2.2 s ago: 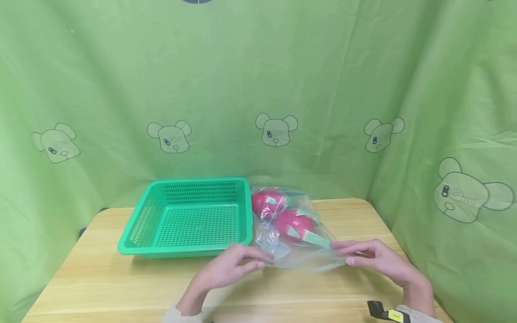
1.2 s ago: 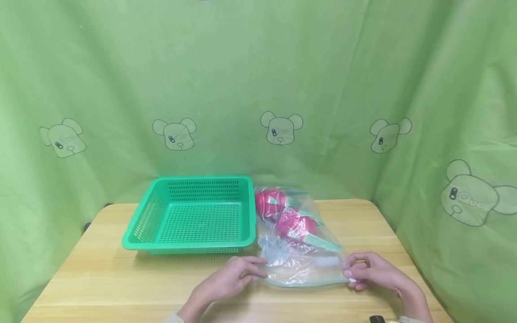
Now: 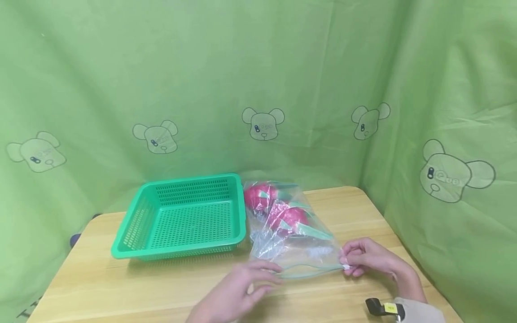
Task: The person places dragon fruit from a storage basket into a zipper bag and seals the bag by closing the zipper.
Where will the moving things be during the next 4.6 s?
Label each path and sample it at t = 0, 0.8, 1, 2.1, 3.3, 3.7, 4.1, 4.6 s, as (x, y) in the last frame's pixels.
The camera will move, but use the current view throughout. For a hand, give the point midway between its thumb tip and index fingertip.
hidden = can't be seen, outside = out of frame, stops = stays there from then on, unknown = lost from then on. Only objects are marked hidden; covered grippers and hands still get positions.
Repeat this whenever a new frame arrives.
left hand: (290, 283) (340, 291) (341, 281) (339, 265) (346, 262) stops

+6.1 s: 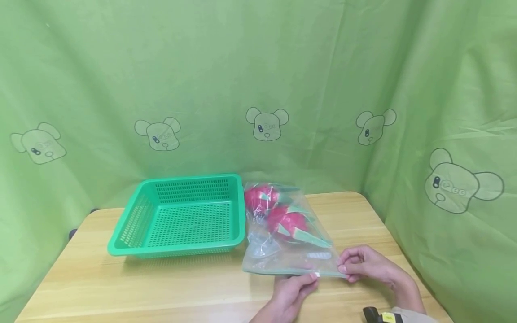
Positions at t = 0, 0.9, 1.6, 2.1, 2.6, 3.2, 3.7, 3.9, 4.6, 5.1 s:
left hand: (322, 267) (313, 273) (304, 274) (291, 271) (286, 271) (277, 270) (271, 270) (268, 270) (257, 271) (256, 272)

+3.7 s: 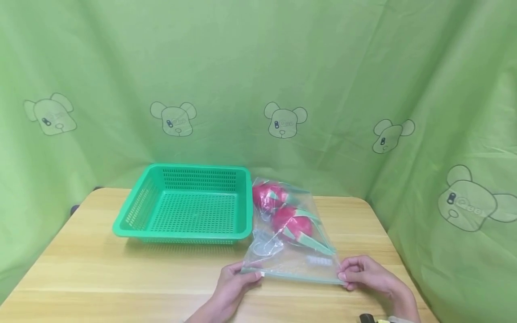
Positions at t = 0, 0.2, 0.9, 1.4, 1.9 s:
left hand: (273, 268) (269, 268) (258, 268) stops

